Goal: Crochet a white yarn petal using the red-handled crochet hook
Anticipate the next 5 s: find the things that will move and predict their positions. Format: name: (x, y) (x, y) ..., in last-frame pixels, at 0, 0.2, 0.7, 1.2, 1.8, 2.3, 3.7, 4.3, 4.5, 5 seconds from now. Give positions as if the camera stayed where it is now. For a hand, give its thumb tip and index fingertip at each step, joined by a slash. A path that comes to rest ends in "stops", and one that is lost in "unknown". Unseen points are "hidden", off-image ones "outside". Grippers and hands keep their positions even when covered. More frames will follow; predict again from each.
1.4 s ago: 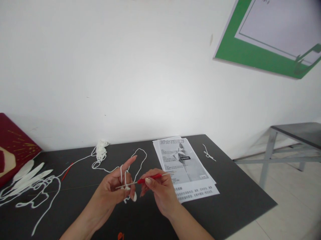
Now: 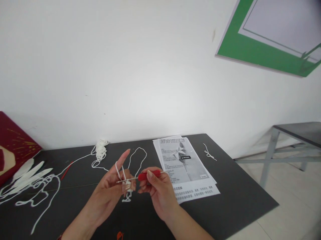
red-handled crochet hook: (143, 176) (143, 176) (142, 178) (143, 175) (147, 174) (151, 175) (150, 175) (142, 181) stops
white crocheted yarn petal: (128, 187) (129, 188) (130, 188) (130, 185) (130, 185) (131, 189) (131, 190) (130, 193) (130, 195) (135, 192)
left hand: (129, 182)/(127, 151) (131, 182)/(127, 151) (131, 181)/(127, 151) (132, 180)/(124, 151) (129, 183)/(120, 150) (130, 185)/(121, 151) (132, 189)/(118, 150) (131, 192)/(123, 152) (131, 194)/(124, 152) (136, 190)/(127, 154)
right hand: (148, 171)/(143, 173) (147, 170)/(143, 173) (147, 171)/(142, 174) (148, 170)/(144, 171) (152, 167)/(147, 170) (156, 167)/(153, 172) (155, 167)/(151, 172) (147, 177)/(144, 178) (147, 179)/(144, 180) (141, 182)/(135, 183)

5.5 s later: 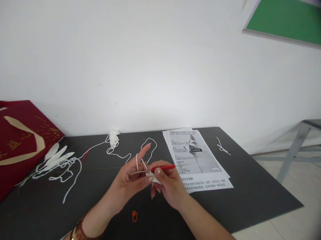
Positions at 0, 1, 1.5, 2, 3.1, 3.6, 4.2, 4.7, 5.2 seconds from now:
white crocheted yarn petal: (154, 178) (156, 181) (159, 184) (158, 184) (159, 184) (160, 181) (158, 178) (154, 174) (157, 172)
left hand: (153, 175)/(148, 145) (126, 157)/(139, 141) (112, 147)/(120, 141) (146, 155)/(159, 158) (142, 159)/(153, 168) (147, 172)/(155, 166) (158, 172)/(153, 145) (153, 167)/(145, 143) (150, 167)/(140, 144)
right hand: (156, 169)/(150, 170) (158, 171)/(153, 174) (159, 173)/(154, 178) (158, 173)/(153, 179) (158, 175)/(154, 180) (160, 172)/(156, 177) (156, 169)/(151, 170) (154, 167)/(149, 167) (161, 159)/(160, 160)

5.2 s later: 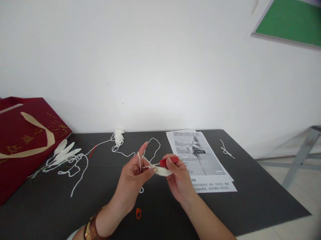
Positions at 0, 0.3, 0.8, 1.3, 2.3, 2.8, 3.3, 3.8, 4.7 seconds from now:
red-handled crochet hook: (165, 163) (169, 163) (174, 163) (177, 164) (165, 163) (172, 163) (181, 168) (179, 191) (161, 192)
white crocheted yarn petal: (162, 171) (165, 175) (163, 176) (162, 175) (157, 172) (161, 176) (162, 175) (158, 172) (155, 163)
left hand: (156, 166)/(146, 143) (157, 168)/(148, 145) (157, 170)/(148, 147) (156, 169)/(147, 146) (154, 169)/(142, 145) (156, 171)/(145, 147) (156, 170)/(144, 147) (153, 167)/(141, 146) (148, 162)/(146, 146)
right hand: (167, 159)/(166, 159) (171, 157)/(168, 160) (176, 159)/(174, 162) (178, 162)/(176, 164) (169, 156)/(165, 160) (175, 156)/(174, 162) (179, 166)/(175, 169) (164, 186)/(158, 180) (155, 186)/(150, 183)

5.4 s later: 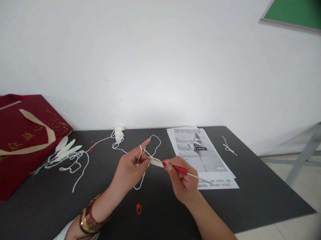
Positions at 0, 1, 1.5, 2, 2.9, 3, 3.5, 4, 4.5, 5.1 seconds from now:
red-handled crochet hook: (178, 169) (179, 161) (168, 159) (165, 158) (163, 160) (163, 158) (170, 158) (178, 161) (182, 165) (169, 189)
white crocheted yarn petal: (157, 163) (162, 179) (162, 170) (161, 165) (154, 160) (154, 163) (157, 173) (159, 177) (159, 174) (154, 165)
left hand: (150, 159)/(149, 140) (158, 171)/(159, 172) (156, 165)/(156, 144) (157, 161)/(149, 141) (152, 161)/(148, 142) (153, 161)/(148, 141) (156, 171)/(153, 145) (159, 173)/(155, 147) (158, 171)/(152, 147) (152, 161)/(139, 141)
right hand: (168, 167)/(163, 165) (174, 148)/(177, 161) (169, 149)/(166, 156) (168, 151)/(164, 154) (166, 159)/(162, 157) (168, 155)/(162, 156) (176, 151)/(169, 157) (183, 154)/(177, 160) (183, 163)/(177, 165) (161, 186)/(154, 177)

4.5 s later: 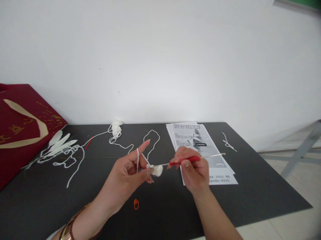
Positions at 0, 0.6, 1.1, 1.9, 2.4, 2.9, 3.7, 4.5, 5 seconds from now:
red-handled crochet hook: (183, 161) (168, 187) (171, 178) (175, 174) (180, 158) (173, 155) (169, 154) (165, 152) (161, 174)
white crocheted yarn petal: (157, 171) (152, 160) (151, 159) (151, 160) (152, 181) (156, 181) (160, 165) (155, 158) (147, 160)
left hand: (156, 167)/(150, 142) (150, 157)/(136, 136) (146, 154)/(133, 133) (148, 153)/(137, 129) (153, 173)/(154, 141) (152, 172)/(154, 148) (154, 159)/(160, 155) (151, 153)/(144, 140) (146, 153)/(146, 135)
right hand: (183, 159)/(176, 161) (159, 183)/(151, 174) (163, 174)/(154, 169) (164, 170)/(159, 166) (185, 153)/(179, 159) (178, 146)/(173, 151) (173, 145)/(167, 150) (168, 148)/(163, 148) (157, 176)/(148, 169)

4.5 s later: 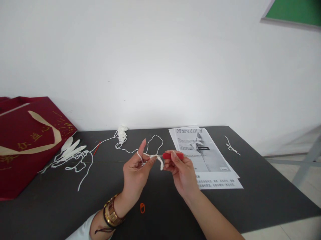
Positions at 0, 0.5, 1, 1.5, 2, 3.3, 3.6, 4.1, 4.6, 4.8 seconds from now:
red-handled crochet hook: (169, 156) (166, 176) (175, 168) (177, 166) (176, 172) (178, 174) (177, 171) (173, 165) (166, 160) (167, 159)
white crocheted yarn petal: (160, 161) (152, 164) (155, 164) (152, 167) (148, 176) (140, 192) (141, 193) (148, 190) (162, 172) (162, 168)
left hand: (155, 157)/(149, 144) (152, 157)/(151, 140) (149, 161)/(149, 140) (146, 162)/(145, 137) (143, 170)/(149, 142) (138, 186)/(156, 160) (138, 186)/(156, 161) (147, 183)/(155, 159) (158, 168)/(158, 148) (160, 168)/(164, 153)
right hand: (172, 152)/(167, 152) (162, 178)/(154, 171) (169, 167)/(166, 164) (174, 167)/(171, 164) (175, 174)/(170, 172) (177, 176)/(172, 176) (176, 172)/(173, 170) (175, 159)/(170, 163) (171, 153)/(166, 157) (171, 152)/(166, 158)

